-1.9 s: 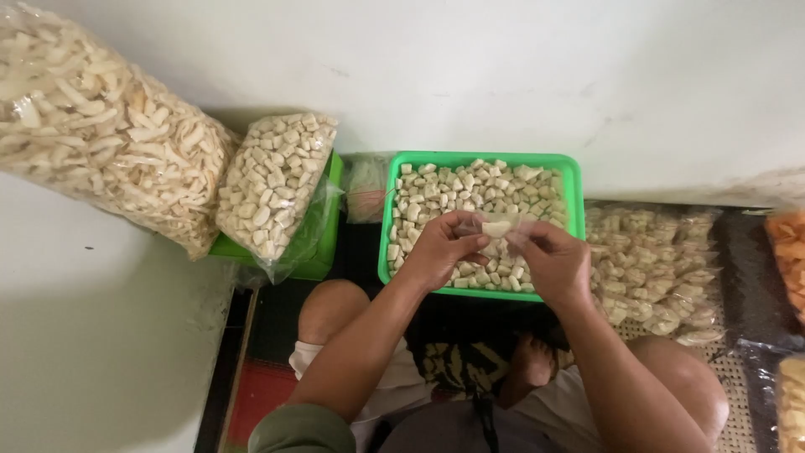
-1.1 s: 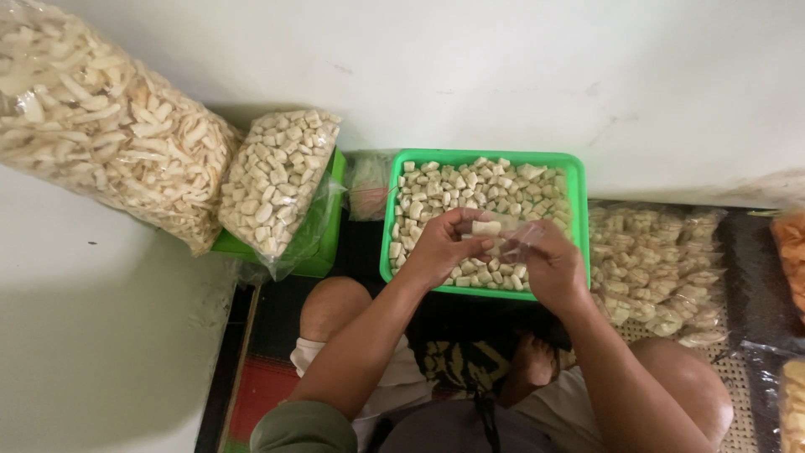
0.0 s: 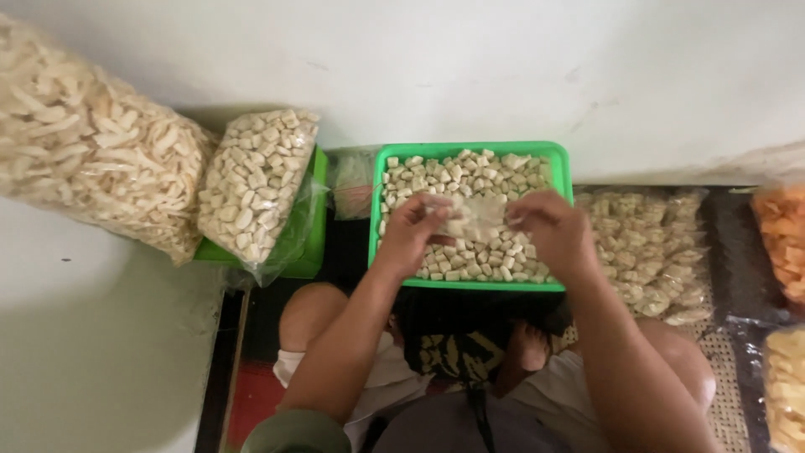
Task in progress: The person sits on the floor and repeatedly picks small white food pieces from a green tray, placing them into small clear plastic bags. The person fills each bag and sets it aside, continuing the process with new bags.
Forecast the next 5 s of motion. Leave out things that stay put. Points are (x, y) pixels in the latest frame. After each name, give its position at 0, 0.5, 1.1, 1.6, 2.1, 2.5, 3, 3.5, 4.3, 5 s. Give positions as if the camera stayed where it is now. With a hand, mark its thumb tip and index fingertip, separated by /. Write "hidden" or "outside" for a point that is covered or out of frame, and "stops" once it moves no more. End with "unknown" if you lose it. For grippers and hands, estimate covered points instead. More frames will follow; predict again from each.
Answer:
small clear zip bag: (468, 216) (424, 205) (419, 194) (425, 193) (443, 192) (465, 202) (474, 209) (473, 205) (470, 204) (480, 215)
small white food piece: (453, 224) (423, 213) (412, 204) (417, 203) (436, 203) (457, 212) (468, 219) (469, 217) (465, 214) (475, 225)
small white food piece: hidden hidden hidden hidden (519, 197) (512, 202) (505, 206) (508, 201) (516, 205) (507, 210)
left hand: (444, 210)/(450, 207) (408, 197)/(411, 196) (397, 187)/(399, 184) (404, 186)/(406, 182) (423, 187)/(425, 184) (445, 192)/(450, 190) (457, 201)/(461, 195) (457, 203)/(459, 195) (451, 201)/(454, 193) (464, 211)/(465, 201)
right hand: (526, 215)/(512, 207) (516, 182)/(514, 176) (522, 205)/(515, 204) (523, 218)/(521, 213) (533, 199)/(528, 193) (523, 206)/(516, 202) (518, 212)/(513, 208) (520, 207)/(519, 196) (524, 210)/(519, 196) (516, 217)/(514, 212)

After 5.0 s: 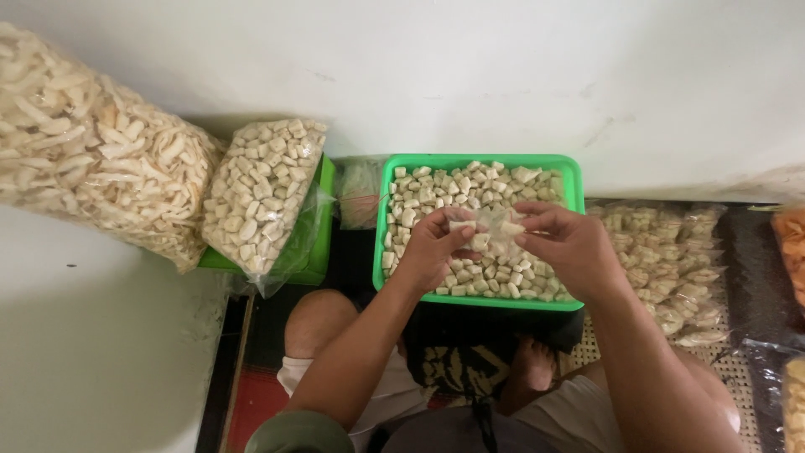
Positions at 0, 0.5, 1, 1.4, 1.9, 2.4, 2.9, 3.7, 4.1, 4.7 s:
small white food piece: (512, 229) (505, 230) (503, 231) (502, 232) (503, 227) (502, 232) (496, 243) (494, 229) (490, 227) (484, 227)
right hand: (521, 237)/(519, 232) (514, 239)/(518, 227) (512, 241)/(508, 229) (512, 243)/(506, 231) (518, 238)/(511, 228) (518, 235)/(510, 227) (511, 248)/(504, 227) (503, 237)/(502, 225) (506, 231)/(505, 229) (501, 233)/(498, 237)

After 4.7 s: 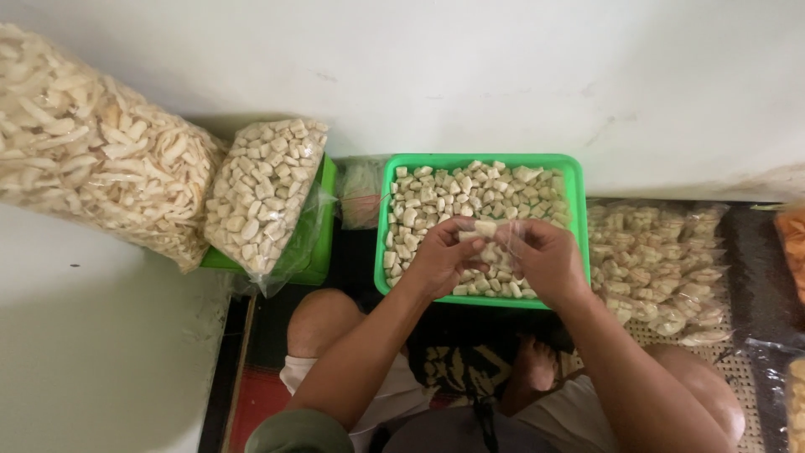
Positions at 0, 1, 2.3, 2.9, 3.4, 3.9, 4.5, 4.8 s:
small white food piece: (485, 228) (486, 232) (485, 235) (472, 221) (475, 229) (469, 233) (476, 225) (478, 226)
right hand: (503, 233)/(500, 237) (511, 234)/(503, 237) (506, 238)/(506, 240) (516, 244)/(517, 232) (502, 250)/(489, 236) (495, 253)/(485, 231) (511, 247)/(494, 232) (504, 242)/(494, 226)

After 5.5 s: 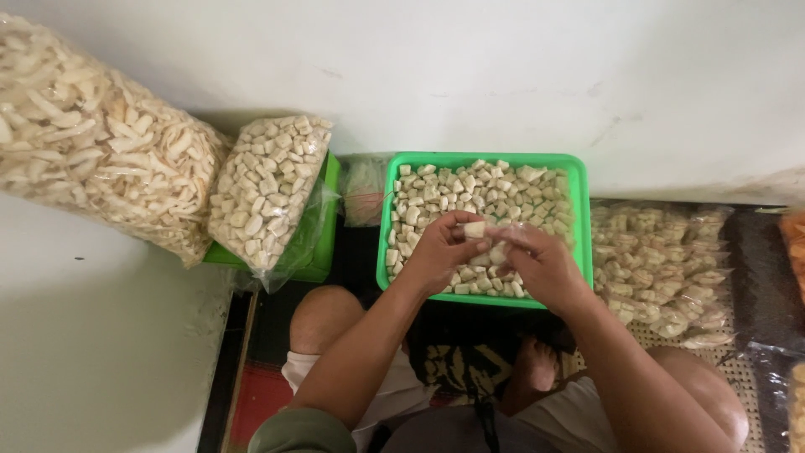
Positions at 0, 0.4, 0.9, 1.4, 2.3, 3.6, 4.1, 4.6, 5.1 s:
small clear zip bag: (496, 239) (492, 241) (486, 234) (487, 229) (477, 224) (459, 213) stops
small white food piece: (474, 229) (470, 231) (465, 222) (464, 217) (450, 209) (436, 209) stops
left hand: (484, 244)/(484, 223) (483, 246)/(483, 225) (469, 225)/(473, 218) (473, 235)/(474, 212) (457, 225)/(460, 211) (436, 214)/(445, 202) (433, 217)/(439, 205) stops
right hand: (508, 248)/(491, 232) (511, 257)/(485, 234) (498, 249)/(489, 233) (496, 254)/(490, 233) (558, 215)/(556, 202) (509, 261)/(501, 241) (519, 245)/(522, 236) (503, 252)/(504, 241) (514, 236)/(518, 229)

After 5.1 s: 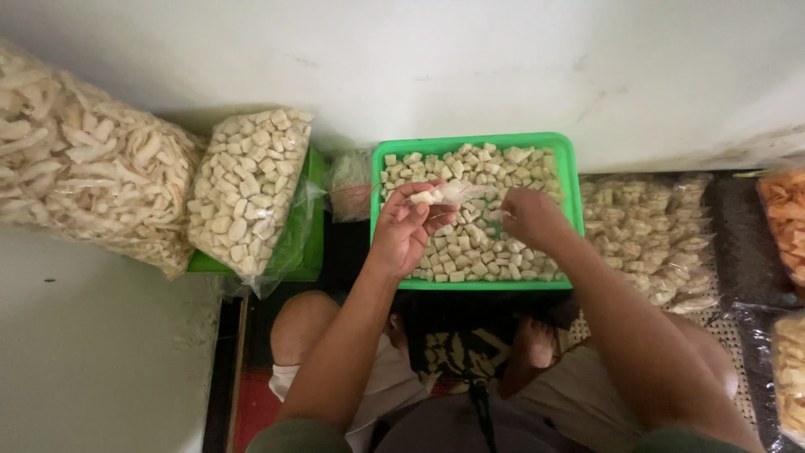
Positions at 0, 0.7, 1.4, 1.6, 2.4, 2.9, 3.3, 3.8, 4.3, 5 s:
small clear zip bag: (449, 194) (461, 199) (470, 205) (469, 205) (476, 211) (476, 217) (475, 222) (475, 216) stops
small white food piece: hidden (520, 201) (510, 199) (512, 202) (505, 209) (492, 222) (485, 225) stops
left hand: (422, 203)/(427, 189) (409, 199)/(430, 200) (451, 218)/(445, 197) (452, 221)/(447, 196) (455, 224)/(449, 200) (463, 226)/(459, 203) (460, 225)/(465, 208) (458, 222)/(464, 208) (467, 235)/(471, 203) (468, 236)/(475, 204)
right hand: (504, 217)/(507, 210) (533, 209)/(530, 196) (520, 208)/(520, 195) (523, 210)/(525, 195) (516, 218)/(516, 203) (500, 234)/(503, 225) (499, 235)/(502, 229) (495, 230)/(494, 220) (499, 217)/(502, 217) (498, 224)/(508, 220)

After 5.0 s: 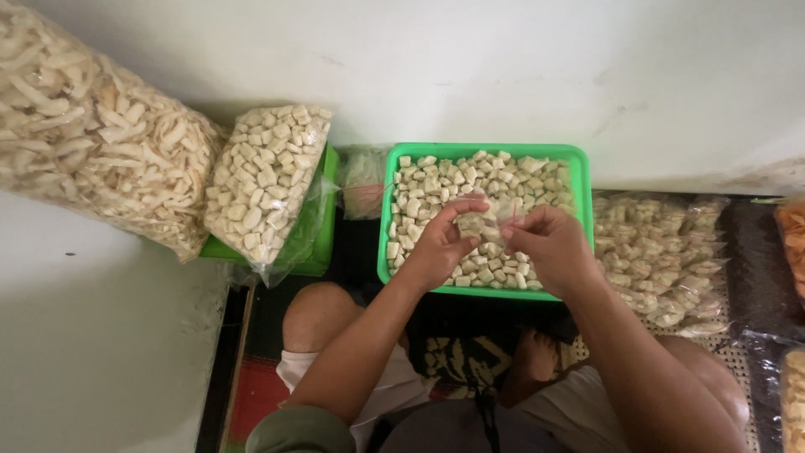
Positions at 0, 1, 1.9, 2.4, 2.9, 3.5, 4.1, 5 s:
right hand: (508, 231)/(519, 229) (505, 236)/(516, 224) (507, 234)/(505, 222) (503, 233)/(501, 219) (507, 233)/(501, 215) (520, 235)/(508, 214) (520, 238)/(509, 216) (504, 238)/(509, 234)

